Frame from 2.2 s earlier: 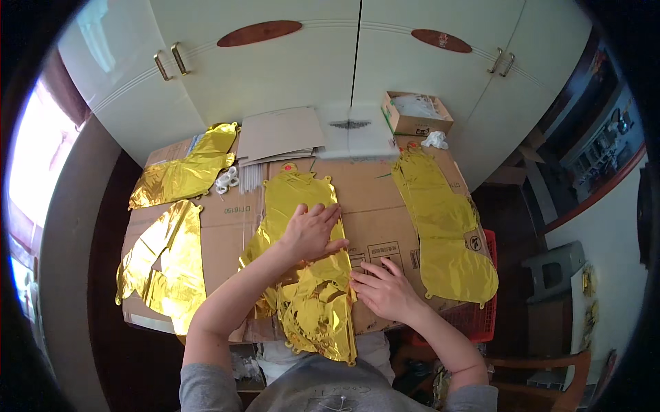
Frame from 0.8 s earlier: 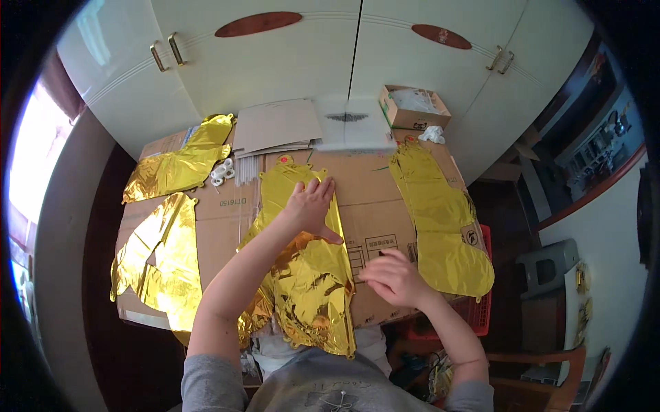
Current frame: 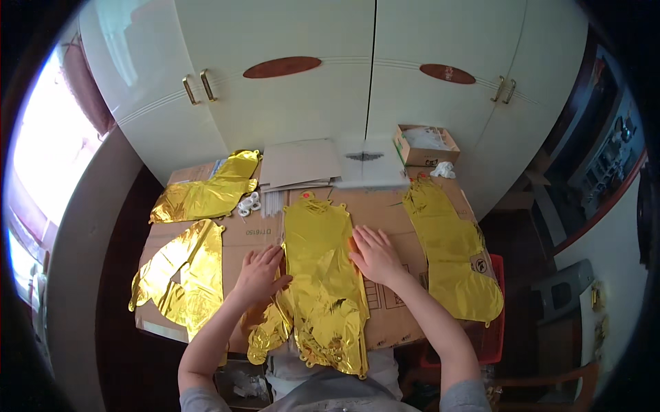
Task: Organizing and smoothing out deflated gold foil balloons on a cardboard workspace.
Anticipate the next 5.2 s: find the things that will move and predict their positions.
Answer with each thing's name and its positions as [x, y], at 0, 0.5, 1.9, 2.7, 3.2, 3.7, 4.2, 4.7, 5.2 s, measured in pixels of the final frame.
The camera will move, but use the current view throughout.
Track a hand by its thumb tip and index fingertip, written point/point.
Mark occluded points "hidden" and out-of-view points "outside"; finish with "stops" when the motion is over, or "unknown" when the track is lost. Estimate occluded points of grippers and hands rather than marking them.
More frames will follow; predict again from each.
gold foil number balloon: [321, 278] [329, 279] [329, 282] [331, 283] [321, 284] [327, 285] [347, 281] [351, 278] [351, 277]
left hand: [289, 279]/[280, 251] [299, 278]/[294, 248] [317, 296]/[310, 262] [326, 291]/[321, 255] [256, 327]/[234, 305] [268, 329]/[256, 326] [356, 322]/[344, 318] [318, 281]/[319, 256] [324, 273]/[324, 238]
right hand: [352, 253]/[357, 231] [351, 250]/[357, 231] [351, 245]/[358, 228] [351, 245]/[359, 224] [324, 288]/[315, 270] [320, 303]/[308, 291] [338, 277]/[344, 267] [350, 286]/[346, 278] [354, 285]/[350, 282]

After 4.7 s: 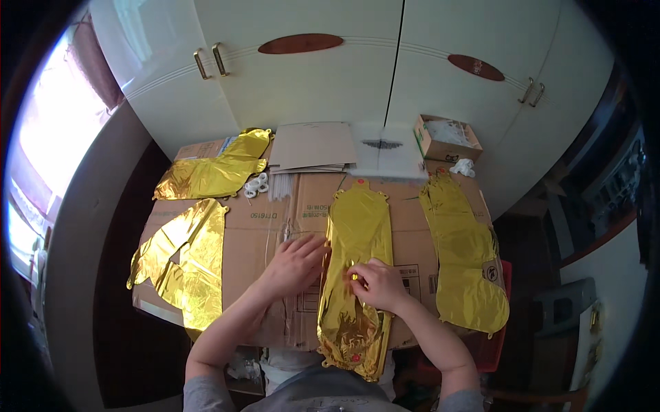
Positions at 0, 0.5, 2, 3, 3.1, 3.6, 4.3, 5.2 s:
left hand: [323, 273]/[326, 247] [330, 265]/[332, 227] unknown
right hand: [356, 281]/[352, 272] [360, 280]/[355, 277] [363, 284]/[360, 282] [366, 284]/[360, 281] [365, 284]/[359, 280] [340, 310]/[324, 296] [338, 318]/[321, 310] [342, 325]/[320, 319]

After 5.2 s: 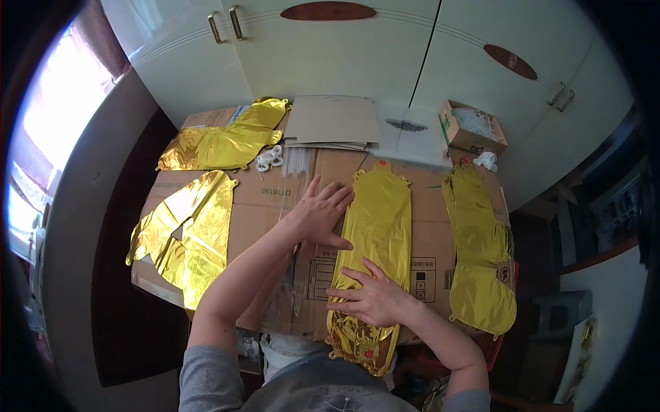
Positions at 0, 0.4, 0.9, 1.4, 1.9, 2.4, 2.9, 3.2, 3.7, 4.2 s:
left hand: [346, 249]/[351, 190] [343, 250]/[350, 185] [352, 207]/[351, 186] [344, 188]/[338, 169] [345, 251]/[347, 210] [438, 344]/[466, 338] [337, 322]/[350, 292] [346, 332]/[356, 298] [338, 313]/[352, 286] [353, 268]/[362, 237]
right hand: [351, 314]/[329, 306] [357, 316]/[329, 307] [362, 317]/[332, 307] [360, 319]/[331, 309] [362, 317]/[342, 300] unknown

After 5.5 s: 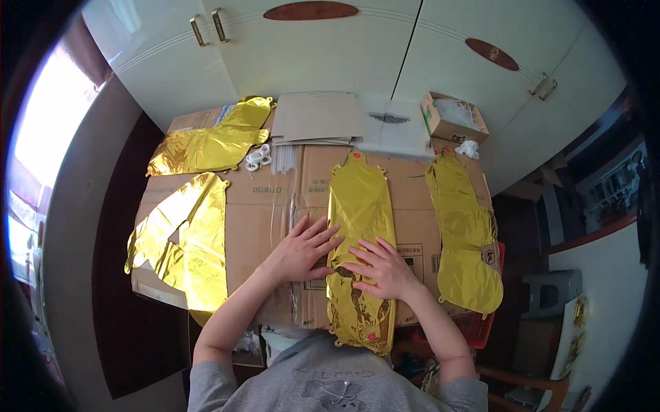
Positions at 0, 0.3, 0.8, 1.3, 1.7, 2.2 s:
left hand: [332, 271]/[340, 236] [333, 275]/[340, 236] [334, 266]/[335, 222] [331, 249]/[328, 195] [328, 257]/[326, 194] [330, 257]/[325, 192]
right hand: [355, 285]/[345, 265] [356, 285]/[345, 266] [358, 283]/[348, 267] [358, 282]/[349, 267] [346, 285]/[335, 271] [345, 305]/[326, 300]

